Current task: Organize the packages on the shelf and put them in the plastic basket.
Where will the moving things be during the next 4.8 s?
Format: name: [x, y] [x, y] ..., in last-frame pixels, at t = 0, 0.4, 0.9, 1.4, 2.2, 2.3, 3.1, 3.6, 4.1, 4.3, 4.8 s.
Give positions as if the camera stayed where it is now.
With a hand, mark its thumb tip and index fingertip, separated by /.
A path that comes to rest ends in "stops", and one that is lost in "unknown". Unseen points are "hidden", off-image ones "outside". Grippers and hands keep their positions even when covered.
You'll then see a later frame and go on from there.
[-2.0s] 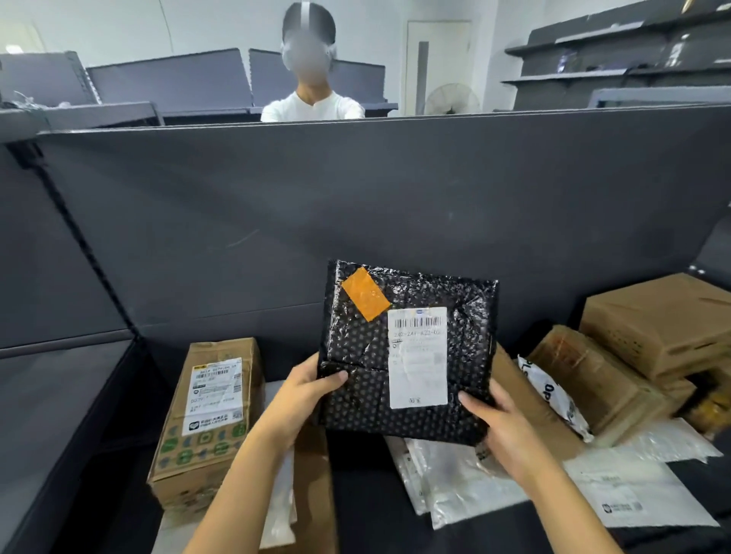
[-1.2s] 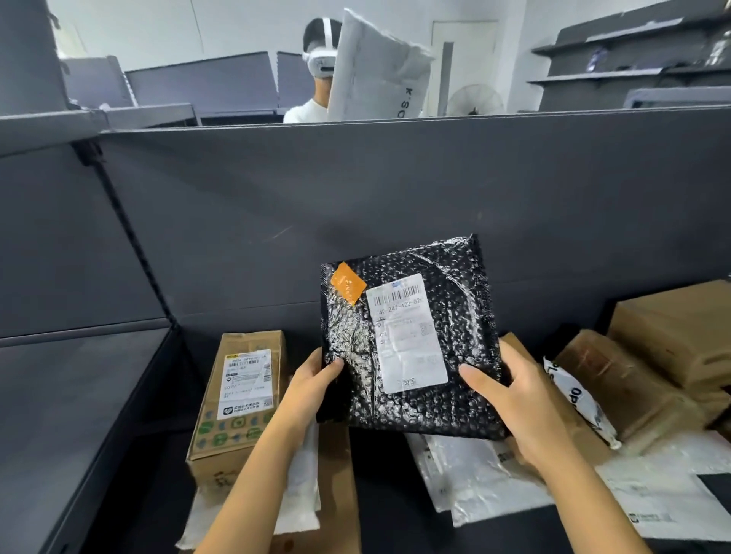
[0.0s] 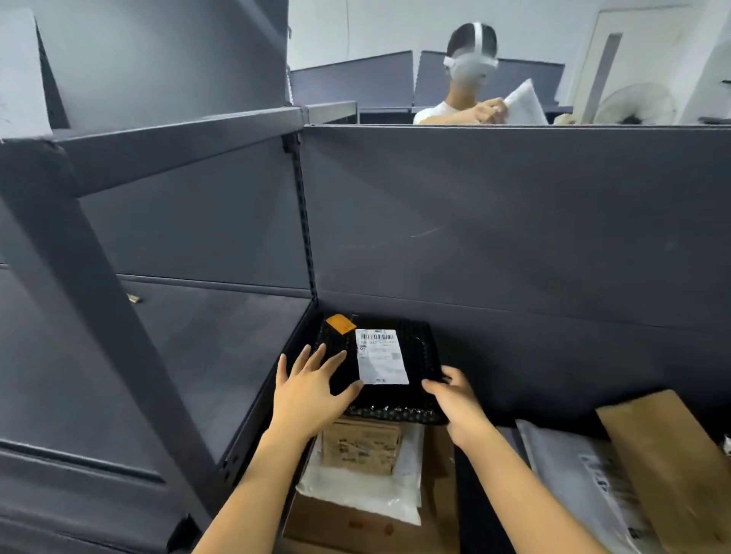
black bubble mailer with orange sticker: [377, 369] [358, 365] [357, 360] stops
small white mailer with black lettering: outside outside outside outside outside outside [690, 401] [614, 412] [572, 383] [544, 396] [493, 447]
left hand: [356, 377]/[341, 343] [377, 380]/[373, 350] [414, 356]/[402, 320] [594, 400]/[573, 356] [674, 460]/[646, 415] [649, 464]/[624, 422] [635, 386]/[637, 383] [555, 379]/[565, 381] [558, 394]/[544, 358] [521, 396]/[524, 359] [472, 479]/[454, 432]
right hand: [420, 382]/[434, 368] [412, 377]/[428, 365] [462, 376]/[480, 366] [671, 447]/[689, 443] outside outside outside/[717, 416] [646, 398]/[649, 387] [591, 410]/[586, 390] [569, 430]/[560, 406] [499, 463]/[496, 440]

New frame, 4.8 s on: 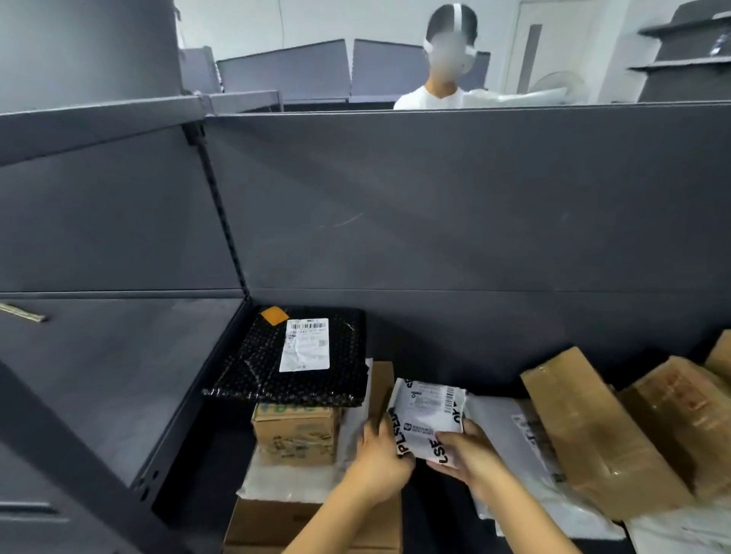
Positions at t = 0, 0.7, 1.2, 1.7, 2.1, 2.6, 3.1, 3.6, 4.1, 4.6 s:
small white mailer with black lettering: [427, 420] [381, 381] stops
large cardboard box with red-cornered label: [602, 434] [602, 434] [602, 434] [599, 421] [608, 428] [598, 425] [604, 438] [592, 415] [471, 358] [489, 353]
left hand: [406, 454]/[390, 413] [382, 446]/[388, 407] [386, 432]/[381, 396] [454, 426]/[442, 381] [602, 467]/[549, 417] [610, 435]/[590, 444] [605, 480]/[549, 443] [564, 437]/[534, 408] [437, 385]/[431, 373] [444, 364]/[438, 331]
right hand: [433, 435]/[430, 414] [382, 402]/[377, 385] [408, 407]/[410, 385] [556, 434]/[562, 413] [680, 494]/[688, 471] [584, 482]/[595, 453] [621, 499]/[613, 492] [627, 463]/[638, 444] [527, 413]/[515, 364] [561, 357]/[509, 352]

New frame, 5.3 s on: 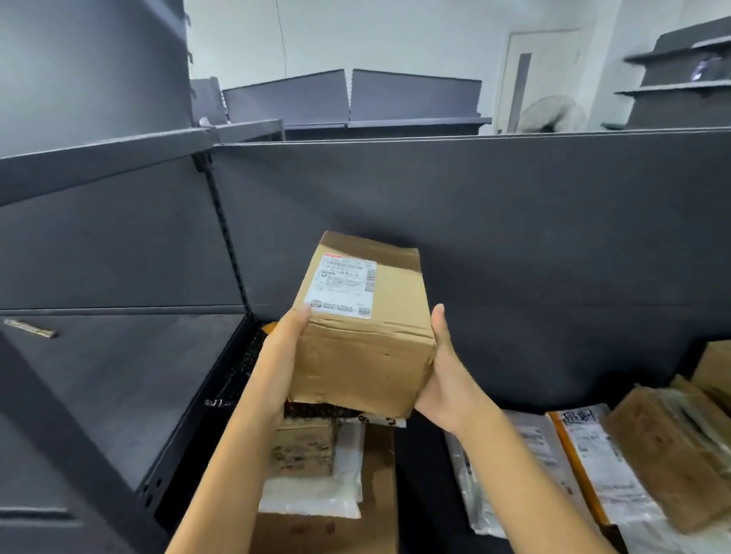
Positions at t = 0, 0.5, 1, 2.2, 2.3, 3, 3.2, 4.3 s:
large cardboard box with red-cornered label: [363, 326] [293, 348] [290, 345] [265, 359] stops
white envelope with orange stripe: [603, 463] [603, 463] [603, 463] [603, 463] [603, 463] [599, 452] [601, 448] [511, 386]
white padded mailer: [525, 463] [525, 463] [525, 463] [525, 468] [525, 468] [524, 472] [522, 472] [549, 489]
left hand: [319, 317]/[340, 317] [225, 330]/[246, 332] [216, 312]/[219, 309] [494, 481]/[483, 475] [498, 484]/[488, 479] [481, 492]/[488, 494] [483, 488]/[480, 489] [486, 391]/[494, 379]
right hand: [436, 306]/[376, 318] [325, 315]/[303, 332] [333, 305]/[323, 314] [585, 506]/[578, 509] [581, 504]/[579, 511] [623, 501]/[616, 488] [618, 487]/[612, 479] [514, 444]/[515, 422]

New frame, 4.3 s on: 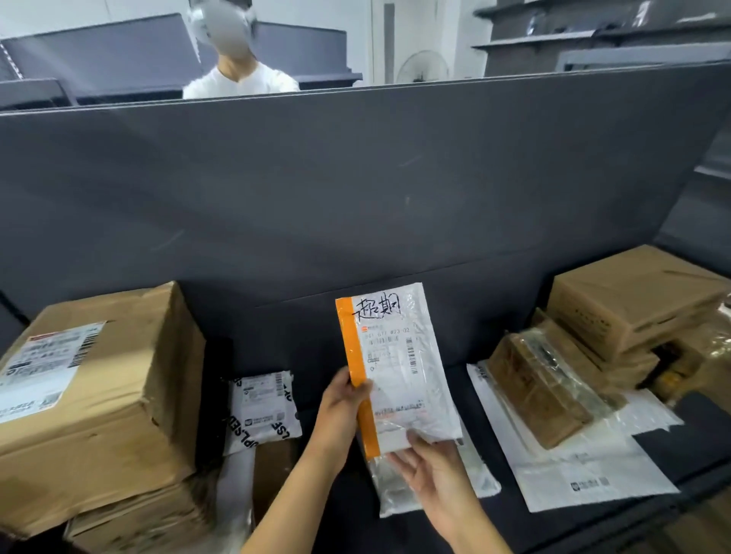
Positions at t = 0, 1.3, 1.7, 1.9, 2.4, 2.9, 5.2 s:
white envelope with orange stripe: [397, 368] outside outside outside outside outside hidden
left hand: [370, 385]/[377, 368] [491, 541]/outside outside outside outside outside unknown
right hand: [403, 434]/[404, 407] outside outside outside outside outside unknown

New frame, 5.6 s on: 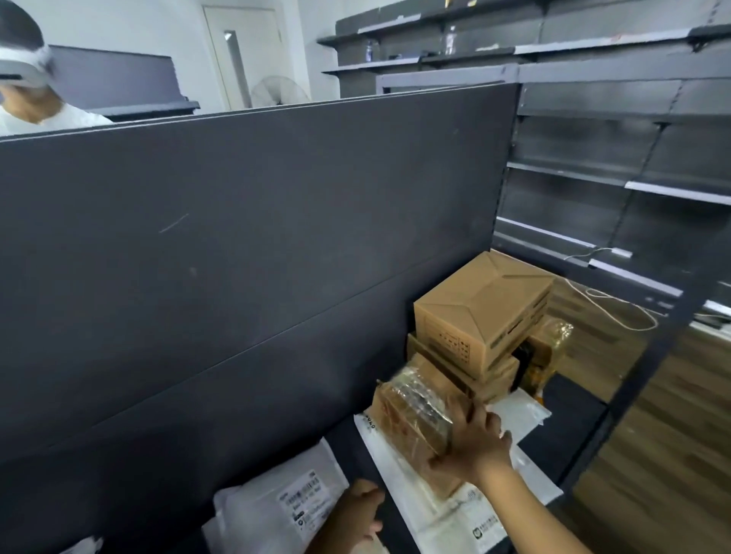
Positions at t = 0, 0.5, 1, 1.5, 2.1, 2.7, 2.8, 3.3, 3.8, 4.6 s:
taped cardboard box with red stamp and handwriting: [420, 425] [416, 423] [287, 478] [207, 498] [228, 480] [254, 519] outside outside outside outside
left hand: [377, 483]/[376, 484] [332, 478]/[331, 466] outside outside outside outside outside outside outside outside
right hand: [425, 457]/[454, 389] [453, 489]/[447, 447] outside outside outside outside outside outside/[412, 529] outside outside

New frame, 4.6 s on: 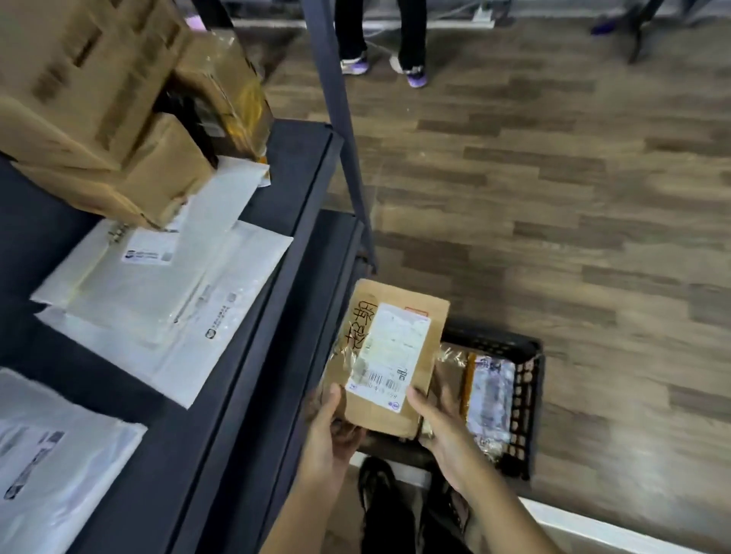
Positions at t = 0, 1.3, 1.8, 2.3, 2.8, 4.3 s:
taped cardboard box with red stamp and handwriting: [385, 356] [386, 385] [381, 379] hidden hidden hidden
white padded mailer: [55, 468] [55, 468] [55, 468] [55, 468] [62, 456] outside
left hand: [346, 388]/[346, 384] [377, 399]/[372, 394] unknown
right hand: [401, 401]/[419, 355] [397, 410]/[411, 393] unknown

